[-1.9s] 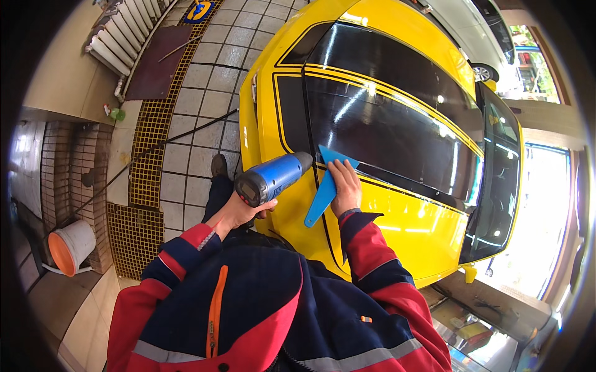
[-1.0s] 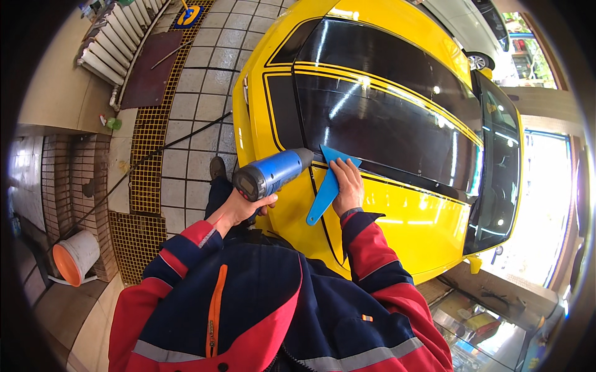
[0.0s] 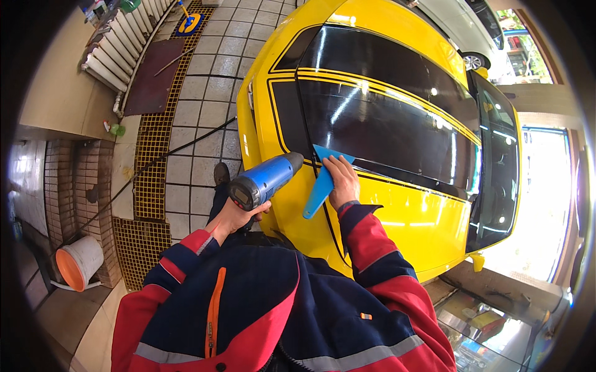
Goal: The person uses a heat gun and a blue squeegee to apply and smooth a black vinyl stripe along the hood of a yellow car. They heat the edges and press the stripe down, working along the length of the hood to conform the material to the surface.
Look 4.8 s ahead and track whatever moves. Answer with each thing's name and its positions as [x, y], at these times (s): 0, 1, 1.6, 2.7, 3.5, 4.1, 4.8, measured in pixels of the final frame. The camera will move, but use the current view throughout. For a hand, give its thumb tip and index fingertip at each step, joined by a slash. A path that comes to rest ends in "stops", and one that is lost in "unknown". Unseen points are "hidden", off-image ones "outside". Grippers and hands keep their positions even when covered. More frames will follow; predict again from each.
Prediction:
blue heat gun: [264, 180] [263, 182] [266, 182] [266, 181] [289, 198] [351, 221] [333, 206]
blue plastic squeegee: [324, 180] [353, 167] [346, 165] [373, 190] [392, 223] stops
left hand: [269, 204]/[266, 196] [269, 207]/[266, 196] [270, 205]/[266, 197] [273, 206]/[274, 196] [287, 226]/[287, 211] [311, 230]/[317, 222] [288, 173]/[290, 176]
right hand: [326, 177]/[326, 159] [343, 167]/[342, 160] [336, 165]/[335, 160] [370, 186]/[372, 185] [393, 225]/[410, 226] [335, 235]/[337, 231] [313, 217]/[325, 214]

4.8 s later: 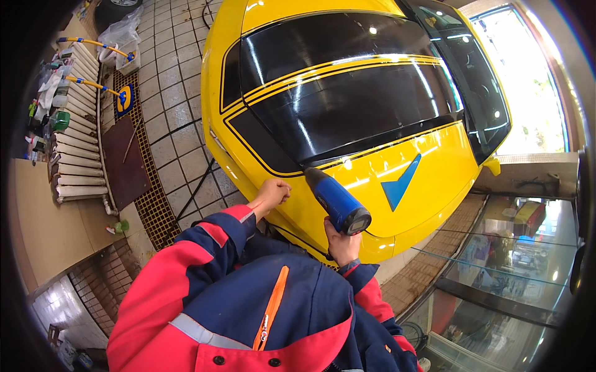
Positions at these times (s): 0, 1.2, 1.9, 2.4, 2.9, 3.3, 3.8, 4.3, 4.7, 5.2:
blue heat gun: [339, 202] [356, 206] [369, 224] [365, 228] [364, 224] [361, 198] [360, 199] [356, 203] [332, 209] [337, 223]
left hand: [287, 189]/[291, 190] [297, 169]/[296, 172] [303, 166]/[299, 173] [304, 167]/[290, 181] [298, 190]/[288, 190] [324, 238]/[322, 217] [324, 232]/[343, 200] [320, 214]/[344, 200] [308, 214]/[328, 203] [312, 226]/[332, 215]
right hand: [327, 221]/[336, 212] [343, 225]/[350, 220] [355, 242]/[360, 237] [352, 247]/[356, 243] [349, 242]/[353, 238] [355, 212]/[345, 203] [349, 214]/[335, 201] [336, 246]/[332, 243] [492, 312]/[502, 301] [447, 222]/[427, 190]

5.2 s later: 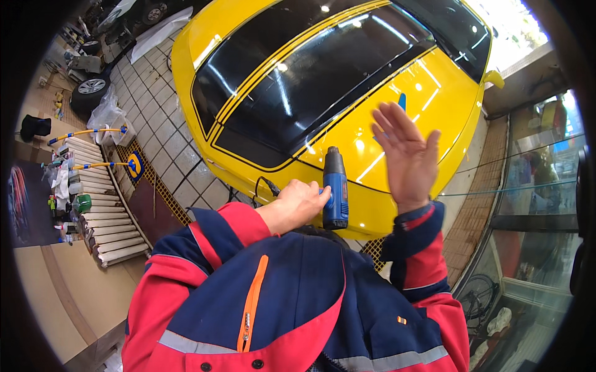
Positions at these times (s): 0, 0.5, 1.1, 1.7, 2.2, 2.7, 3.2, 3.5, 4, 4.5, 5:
blue heat gun: [335, 191] [370, 166] [333, 168] [325, 162] [328, 165] [326, 164] [333, 162] [332, 167] [329, 165] [329, 172] [331, 179]
left hand: [311, 202]/[327, 185] [351, 208]/[349, 173] [289, 203]/[292, 205] [287, 193]/[291, 196] [292, 184]/[296, 188] [291, 187]/[295, 189] [288, 182]/[292, 187] [126, 287]/[145, 305] [122, 334]/[138, 355] [273, 179]/[278, 177] [294, 179]/[296, 182]
right hand: [436, 139]/[395, 115] [352, 189]/[348, 185] [330, 193]/[334, 189] [325, 187]/[329, 184] [325, 190]/[329, 185] [324, 190]/[328, 188] [329, 188]/[335, 185] [328, 193]/[332, 190] [324, 189]/[327, 185] [325, 196]/[330, 192] [325, 205]/[331, 198]

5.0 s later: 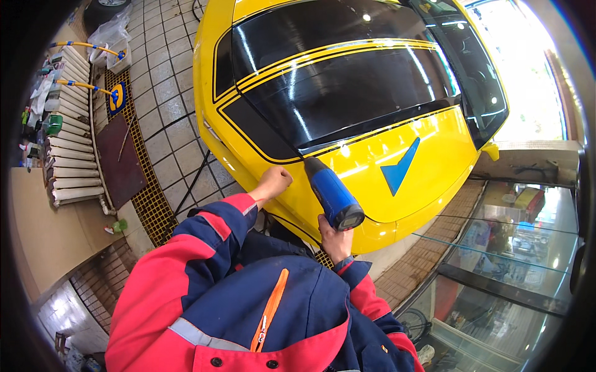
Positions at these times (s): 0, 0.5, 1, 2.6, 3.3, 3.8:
blue heat gun: [333, 194] [334, 180] [334, 178] [367, 200] [358, 193] [333, 191]
left hand: [290, 177]/[290, 180] [293, 164]/[295, 169] [297, 157]/[298, 161] [303, 156]/[307, 155] [294, 154]/[301, 150] [278, 158]/[286, 157]
right hand: [320, 217]/[326, 212] [325, 205]/[328, 202] [327, 201]/[331, 199] [351, 223]/[353, 224] [347, 217]/[349, 218] [326, 218]/[334, 210]

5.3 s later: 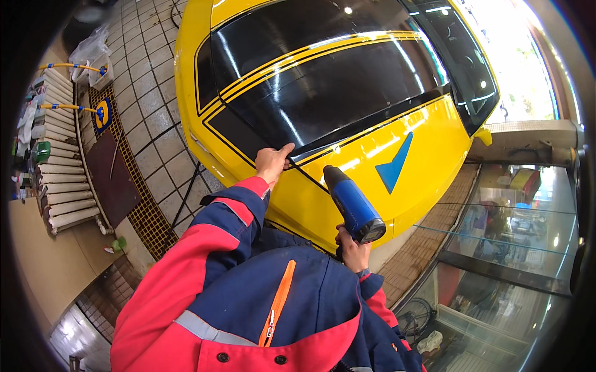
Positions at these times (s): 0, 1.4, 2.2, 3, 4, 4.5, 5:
blue heat gun: [355, 205] [362, 199] [350, 214] [338, 217] [286, 185] [286, 186] [240, 151]
left hand: [292, 144]/[287, 157] [288, 149]/[290, 161] [285, 163]/[290, 168] [285, 153]/[284, 155] [255, 140]/[254, 145] [255, 122]/[251, 132] [219, 122]/[224, 129]
right hand: [341, 226]/[342, 227] [353, 222]/[352, 223] [339, 238]/[337, 238] [327, 240]/[329, 237] [269, 207]/[282, 198] [262, 209]/[281, 200] [214, 173]/[233, 167]

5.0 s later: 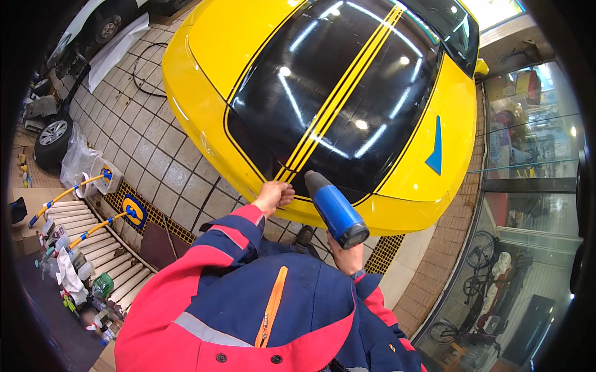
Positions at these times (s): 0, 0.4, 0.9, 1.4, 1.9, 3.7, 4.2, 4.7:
blue heat gun: [336, 210] [313, 208] [322, 206] [311, 204] [289, 197] [406, 266] [410, 266] [407, 227]
blue plastic squeegee: [436, 151] [436, 151] [436, 151] [436, 151] [436, 151] [426, 153] [431, 157] [327, 177]
left hand: [286, 183]/[291, 185] [274, 164]/[277, 161] [275, 154]/[280, 157] [271, 151]/[278, 158] [255, 160]/[262, 163] [431, 150]/[432, 150] [433, 152]/[434, 153] [320, 169]/[339, 179]
right hand: [327, 237]/[337, 224] [303, 237]/[312, 224] [312, 234]/[320, 223] [311, 230]/[312, 225] [291, 221]/[296, 203] [393, 271]/[390, 271] [388, 273]/[389, 268] [386, 234]/[387, 232]

